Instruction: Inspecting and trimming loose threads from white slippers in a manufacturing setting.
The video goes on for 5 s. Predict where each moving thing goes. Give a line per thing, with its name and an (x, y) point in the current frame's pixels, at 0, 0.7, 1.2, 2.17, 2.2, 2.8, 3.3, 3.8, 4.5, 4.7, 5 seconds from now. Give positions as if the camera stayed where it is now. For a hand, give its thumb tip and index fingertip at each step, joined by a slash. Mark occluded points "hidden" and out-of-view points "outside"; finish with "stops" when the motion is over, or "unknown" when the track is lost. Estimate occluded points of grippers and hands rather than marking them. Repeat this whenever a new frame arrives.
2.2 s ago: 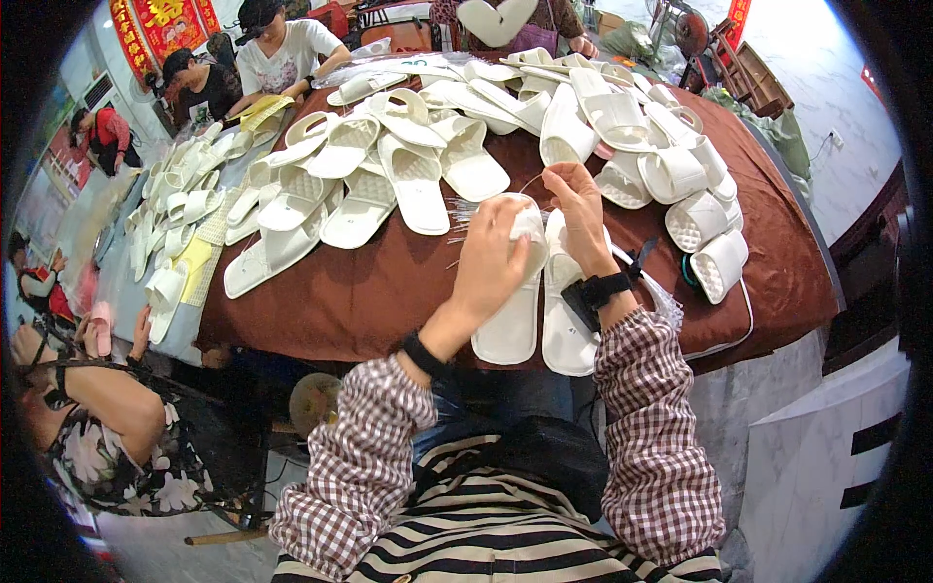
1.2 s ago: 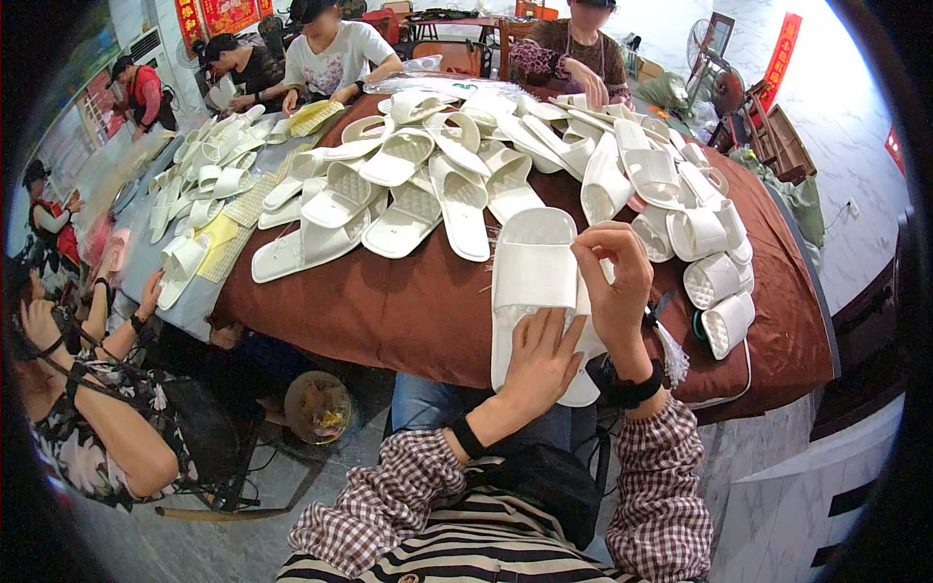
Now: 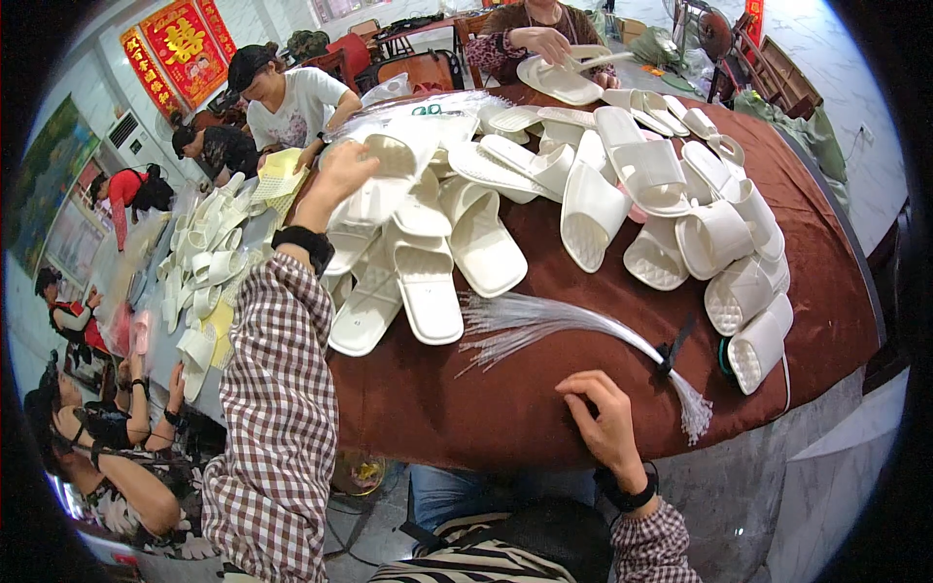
white slipper: (364, 172) hidden hidden (335, 170) stops
white slipper: (399, 163) hidden hidden (375, 164) stops
white slipper: (745, 291) (745, 291) (745, 291) (745, 291) (745, 291) (752, 282) (747, 372) (465, 337) (466, 326) (486, 335) (514, 353)
white slipper: (760, 343) (760, 343) (760, 343) (760, 343) (752, 348) (776, 345) (730, 428) (511, 406) (525, 404) (545, 434) (585, 443)
left hand: (373, 161)/(366, 149) (455, 195)/(446, 202) (409, 174)/(398, 177) (405, 317)/(411, 281) (411, 334)/(420, 299) (466, 413)/(475, 390) (481, 427)/(487, 399) (490, 420)/(456, 362) (502, 380)/(504, 348) (493, 393)/(506, 367) (494, 378)/(510, 364)
right hand: (570, 397)/(566, 388) (590, 388)/(582, 381) (564, 402)/(557, 396) (752, 340)/(749, 330) (769, 332)/(766, 323) (778, 293)/(777, 290) (798, 384)/(782, 347) (541, 410)/(544, 359) (548, 391)/(562, 356) (578, 407)/(586, 377) (612, 396)/(613, 376)

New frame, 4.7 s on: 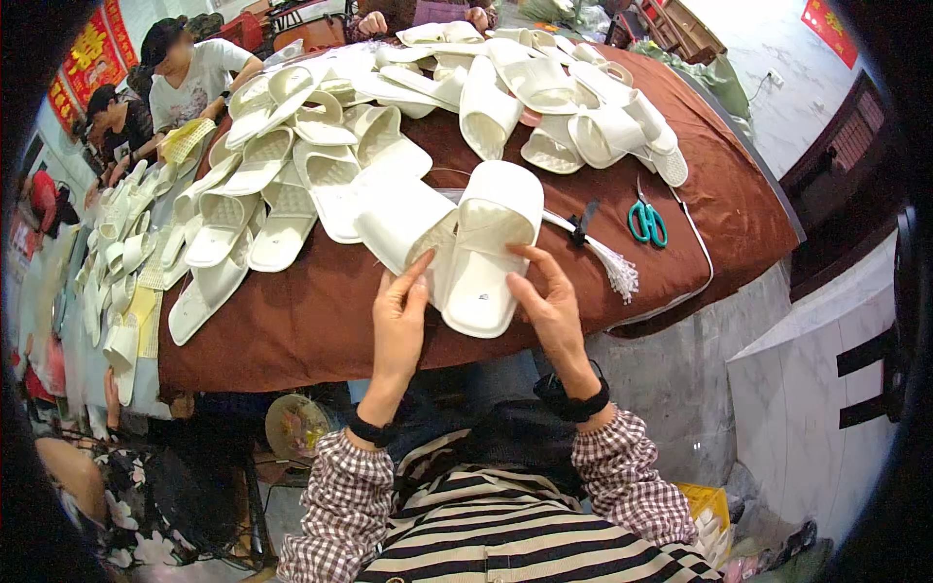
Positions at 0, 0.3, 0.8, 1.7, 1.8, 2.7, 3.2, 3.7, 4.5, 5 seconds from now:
white slipper: (407, 230) (436, 252) (437, 254) (446, 253) (442, 254) (443, 261) stops
white slipper: (491, 248) (523, 257) (513, 250) stops
bundle of white plastic ties: (561, 223) (561, 223) (561, 223) (604, 249) (609, 258) (574, 227) (551, 211) stops
single thin plastic tie: hidden hidden hidden hidden hidden hidden (650, 250) (638, 285) (595, 381) (544, 398)
left hand: (424, 280)/(432, 254) (421, 274)/(433, 260) (422, 278)/(421, 253) (425, 275)/(407, 240) (421, 277)/(402, 242) (473, 220)/(465, 194) (451, 199)/(450, 187) (453, 198)/(450, 192) (572, 410)/(588, 378) (539, 402)/(538, 396)
right hand: (510, 279)/(510, 253) (539, 271)/(535, 253) (631, 304)/(638, 299) (714, 357)/(709, 345) (719, 360)/(713, 343) (644, 256)/(642, 254) (663, 258)/(661, 258) (752, 383)/(753, 370) (641, 352)/(636, 348) (744, 337)/(741, 325)

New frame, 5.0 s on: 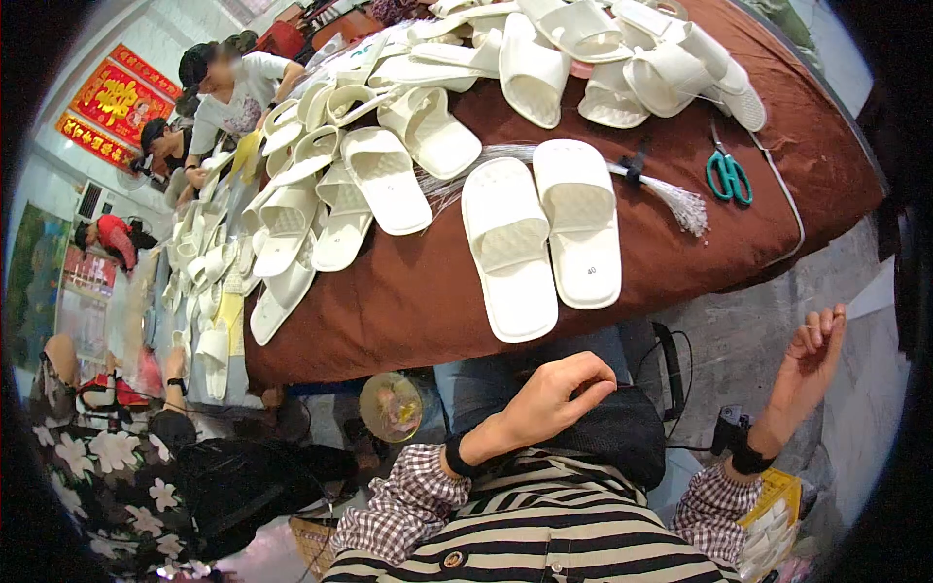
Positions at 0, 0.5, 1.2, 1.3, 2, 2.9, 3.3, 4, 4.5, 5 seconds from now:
white slipper: (509, 245) (509, 245) (509, 245) (509, 245) (509, 245) (522, 236) stops
single thin plastic tie: (618, 386) (626, 426) (581, 401) (583, 399) (550, 306) (567, 244) (583, 232) (574, 233) (573, 229) (603, 146)
left hand: (612, 391)/(613, 384) (614, 427)/(600, 419) (545, 421)/(530, 422) (544, 421)/(528, 422) (517, 312)/(507, 312) (585, 254)/(535, 240) (572, 233)/(537, 215) (588, 260)/(537, 245) (575, 230)/(542, 213) (573, 234)/(545, 213)
right hand: (838, 329)/(836, 313) (785, 308)/(789, 288) (638, 350)/(639, 321) (641, 344)/(641, 322) (614, 294)/(613, 284) (591, 239)/(574, 201) (614, 290)/(608, 275) (593, 217)/(579, 188) (599, 219)/(579, 190) (606, 117)/(608, 115)

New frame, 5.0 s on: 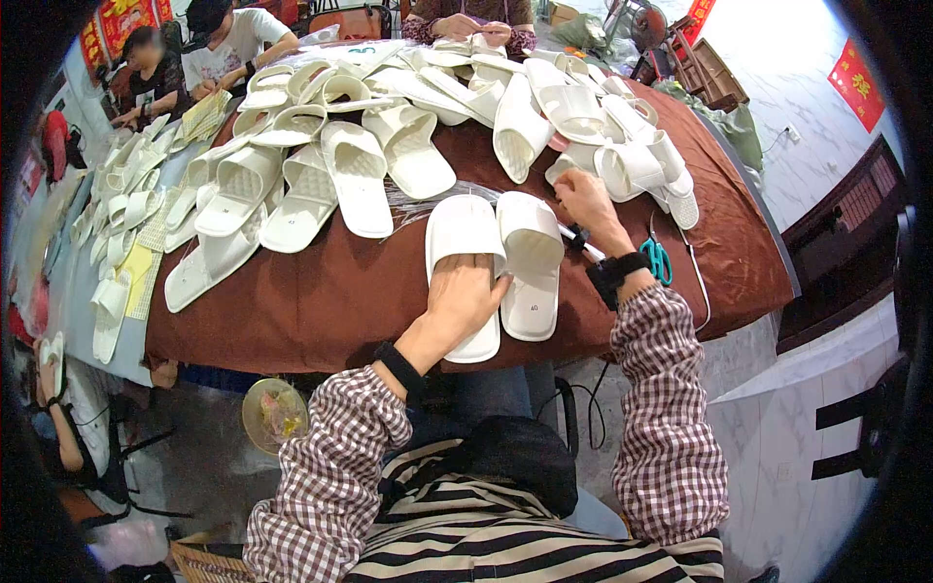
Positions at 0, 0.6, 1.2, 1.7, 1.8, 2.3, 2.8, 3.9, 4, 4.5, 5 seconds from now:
single thin plastic tie: (545, 208) (524, 198) (481, 188) (464, 185) (469, 184) (484, 187) (480, 186) (482, 193) (479, 193) (497, 185) (472, 179)
left hand: (508, 279)/(484, 255) (511, 278)/(487, 258) (510, 278)/(488, 256) (462, 217)/(459, 193) (467, 207)/(467, 183) (478, 194)/(479, 197) (475, 195)/(478, 196) (478, 195)/(482, 198) (475, 194)/(479, 198) (496, 255)/(496, 216) (508, 320)/(522, 267)
right hand: (558, 185)/(558, 184) (532, 172)/(532, 166) (481, 179)/(480, 177) (479, 177)/(471, 179) (482, 182)/(475, 183) (498, 185)/(502, 163) (492, 178)/(488, 174) (484, 193)/(482, 192) (480, 194)/(480, 193) (502, 175)/(500, 174) (477, 175)/(479, 167)

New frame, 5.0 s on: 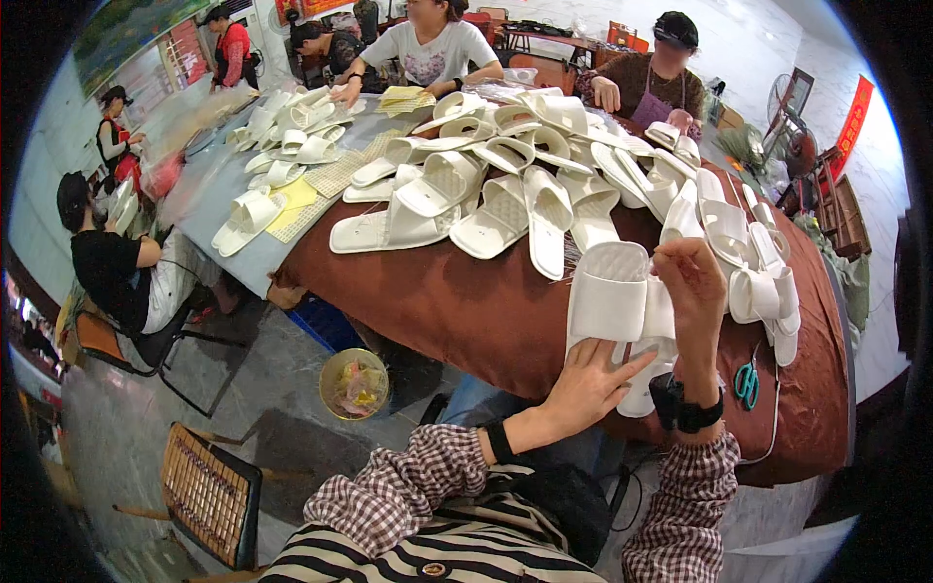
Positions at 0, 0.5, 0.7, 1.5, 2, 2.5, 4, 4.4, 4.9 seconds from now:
white slipper: (606, 318) (543, 270) (495, 150) hidden hidden hidden hidden hidden hidden
white slipper: (653, 338) (634, 296) (588, 173) hidden hidden hidden hidden hidden hidden
white slipper: (754, 294) (754, 294) (754, 294) (754, 294) (749, 299) (783, 277) (567, 363) (562, 340) (559, 307)
white slipper: hidden hidden hidden (792, 298) (792, 298) (781, 256) (615, 258) (671, 282) (642, 343)
single thin plastic tie: (650, 262) (670, 259) hidden hidden hidden hidden hidden hidden hidden
left hand: (620, 387)/(652, 347) (594, 349)/(596, 304) (552, 213)/(540, 165) (487, 171)/(488, 151) (536, 312)/(555, 287) (531, 342)/(556, 310) (530, 367)/(535, 337) (551, 344)/(551, 318) (577, 252)/(549, 231)
right hand: (654, 261)/(658, 255) (696, 288)/(707, 274) (691, 295)/(695, 277) (752, 377)/(748, 369) (759, 319)/(774, 308) (801, 296)/(794, 298) (642, 341)/(640, 319) (649, 350)/(655, 326) (658, 367)/(655, 359)

